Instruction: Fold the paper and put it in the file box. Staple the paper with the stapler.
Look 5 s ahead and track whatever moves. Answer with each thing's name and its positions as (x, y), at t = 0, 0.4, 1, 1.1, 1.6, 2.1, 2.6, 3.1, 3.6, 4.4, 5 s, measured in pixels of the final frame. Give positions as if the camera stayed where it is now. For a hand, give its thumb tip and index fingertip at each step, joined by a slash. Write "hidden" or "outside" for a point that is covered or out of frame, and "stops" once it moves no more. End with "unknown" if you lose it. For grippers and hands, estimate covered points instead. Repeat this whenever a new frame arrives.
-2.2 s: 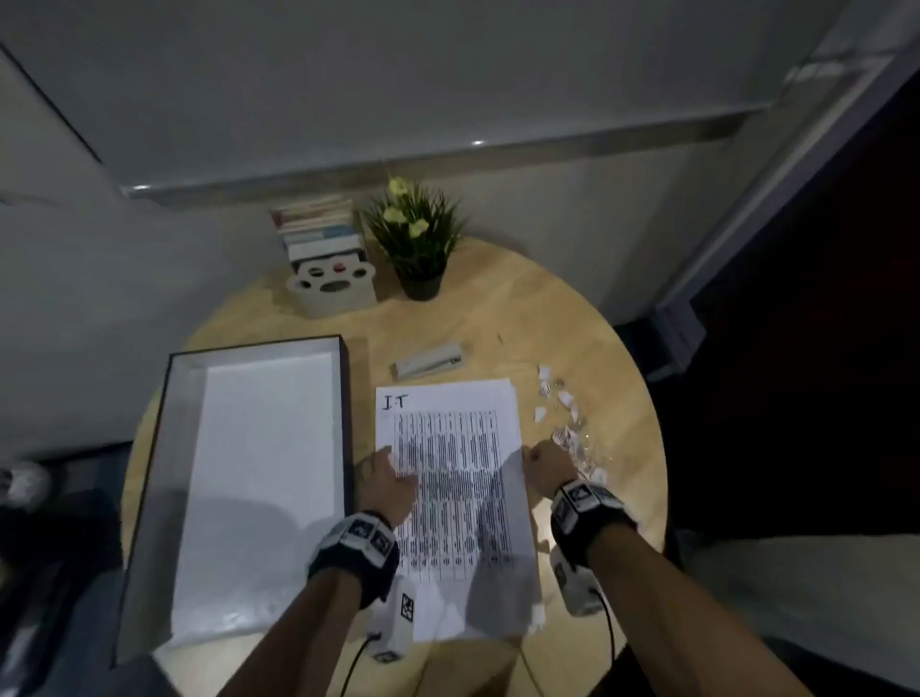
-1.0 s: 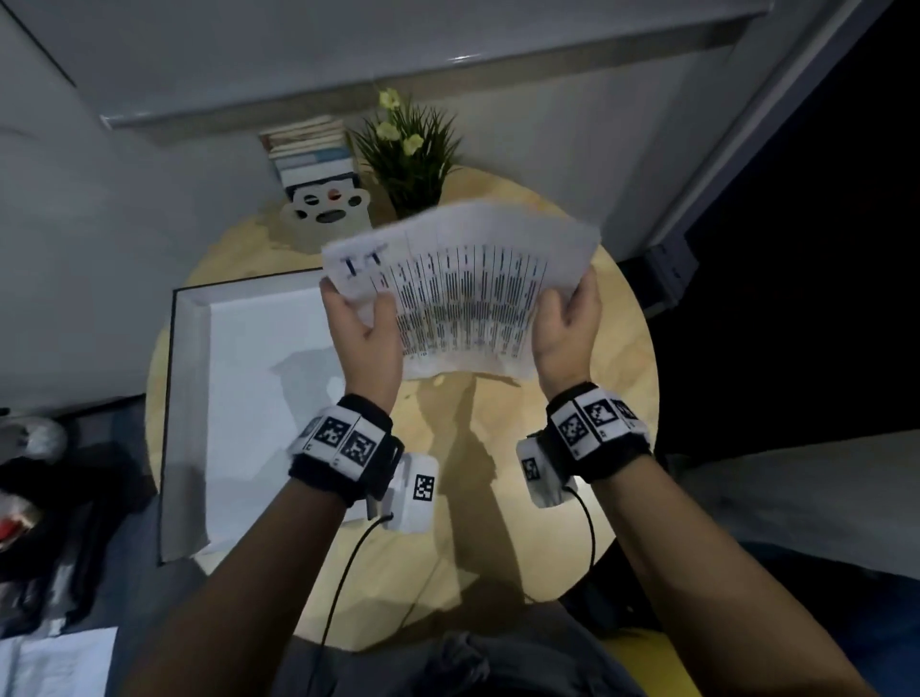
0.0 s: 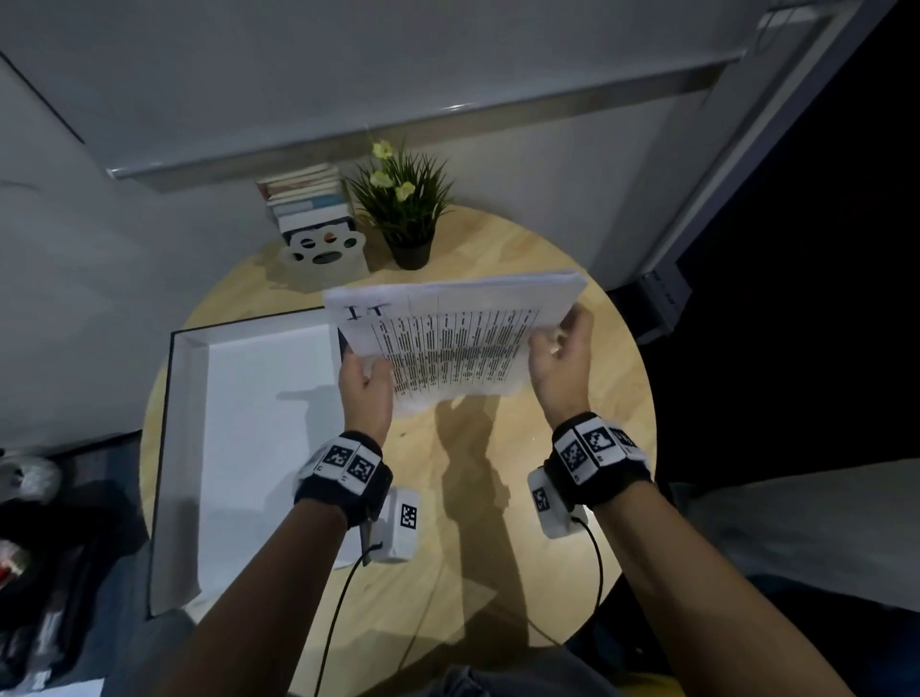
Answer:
printed paper stack marked IT: (454, 339) (426, 348) (440, 357) (445, 355) (450, 360) (447, 355) (438, 358) (456, 367) (455, 401) (407, 445) (349, 496)
left hand: (385, 359)/(385, 344) (377, 366)/(386, 341) (354, 322)/(313, 265) (411, 311)/(398, 245) (362, 308)/(366, 301) (363, 303)/(369, 292) (367, 296)/(372, 290) (379, 306)/(381, 301) (352, 281)/(336, 242) (361, 349)/(363, 364) (285, 424)/(284, 454)
right hand: (535, 329)/(552, 305) (456, 317)/(423, 251) (541, 297)/(518, 286) (541, 295)/(515, 286) (540, 297)/(516, 286) (551, 284)/(517, 265) (506, 293)/(487, 253) (555, 296)/(518, 283) (552, 252)/(516, 249) (364, 296)/(379, 316) (427, 325)/(421, 308)

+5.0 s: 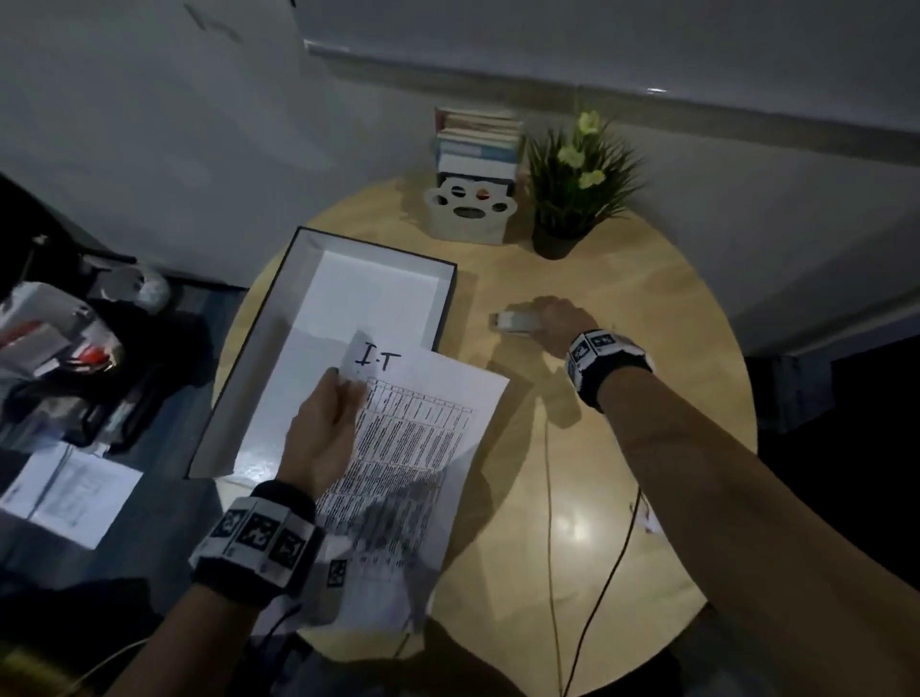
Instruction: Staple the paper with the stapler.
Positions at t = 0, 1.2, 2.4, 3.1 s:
printed paper stack marked IT: (395, 477) (440, 460) (444, 472) (405, 471)
light grey stapler: (517, 322) (590, 361) (577, 368) (551, 291)
left hand: (366, 377)/(353, 405) (423, 430)/(410, 436) (457, 443)/(446, 449) (353, 409)/(351, 420)
right hand: (537, 326)/(538, 305) (637, 338)/(577, 342) (613, 331)/(566, 344) (530, 271)/(563, 272)

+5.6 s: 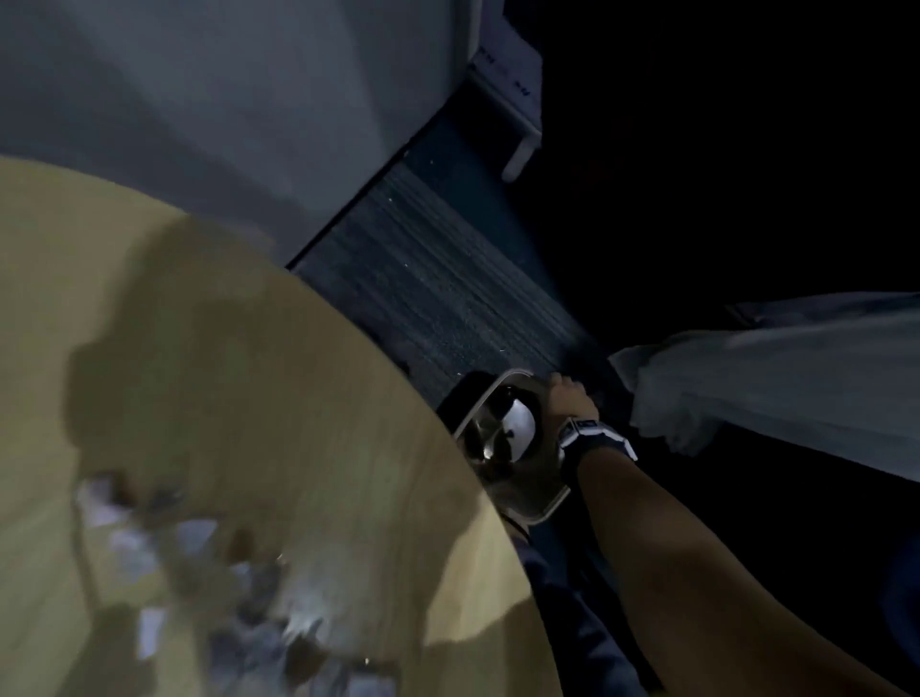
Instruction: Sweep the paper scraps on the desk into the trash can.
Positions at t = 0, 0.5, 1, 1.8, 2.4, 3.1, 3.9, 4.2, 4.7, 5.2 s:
small trash can with pale rim: (510, 446) (510, 445) (657, 600) (665, 679) (654, 610) (610, 554) (606, 530) (589, 522) (595, 524) (590, 544)
pile of torn paper scraps: (230, 604) (230, 604) (230, 604) (230, 604) (253, 603) (419, 597) (431, 589) (430, 584) (430, 584) (423, 675)
right hand: (541, 407)/(554, 380) (568, 414)/(570, 414) (734, 635)/(746, 569) outside (762, 678)/(754, 625) (692, 592)/(686, 545) (679, 537)/(680, 499) (661, 530)/(656, 485) (652, 534)/(658, 499) (660, 555)/(651, 504)

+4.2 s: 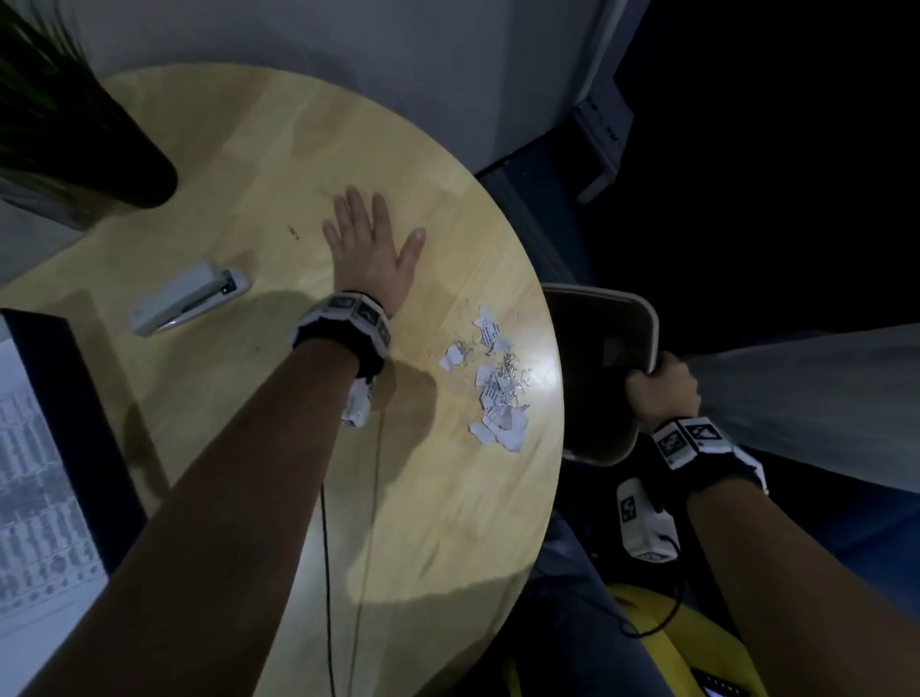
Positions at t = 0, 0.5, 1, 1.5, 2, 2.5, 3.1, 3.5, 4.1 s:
small trash can with pale rim: (597, 374) (599, 380) (594, 387) (597, 408) (606, 394) (610, 401) (616, 450) (611, 454) (624, 439)
pile of torn paper scraps: (496, 382) (496, 382) (501, 390) (520, 421) (520, 421) (520, 421) (546, 421) (519, 427) hidden
left hand: (415, 235)/(374, 202) (351, 217)/(301, 186) (500, 307)/(465, 254) (449, 322)/(410, 284) (574, 358)/(533, 312) (439, 352)/(397, 315) (544, 417)/(500, 376) (364, 408)/(324, 384) (638, 473)/(610, 414)
right hand: (637, 375)/(640, 362) (631, 381)/(640, 375) (633, 390)/(635, 374) (648, 410)/(649, 393) (657, 404)/(661, 385) (659, 414)/(665, 398) (666, 468)/(676, 451) (656, 474)/(666, 455) (669, 465)/(680, 445)

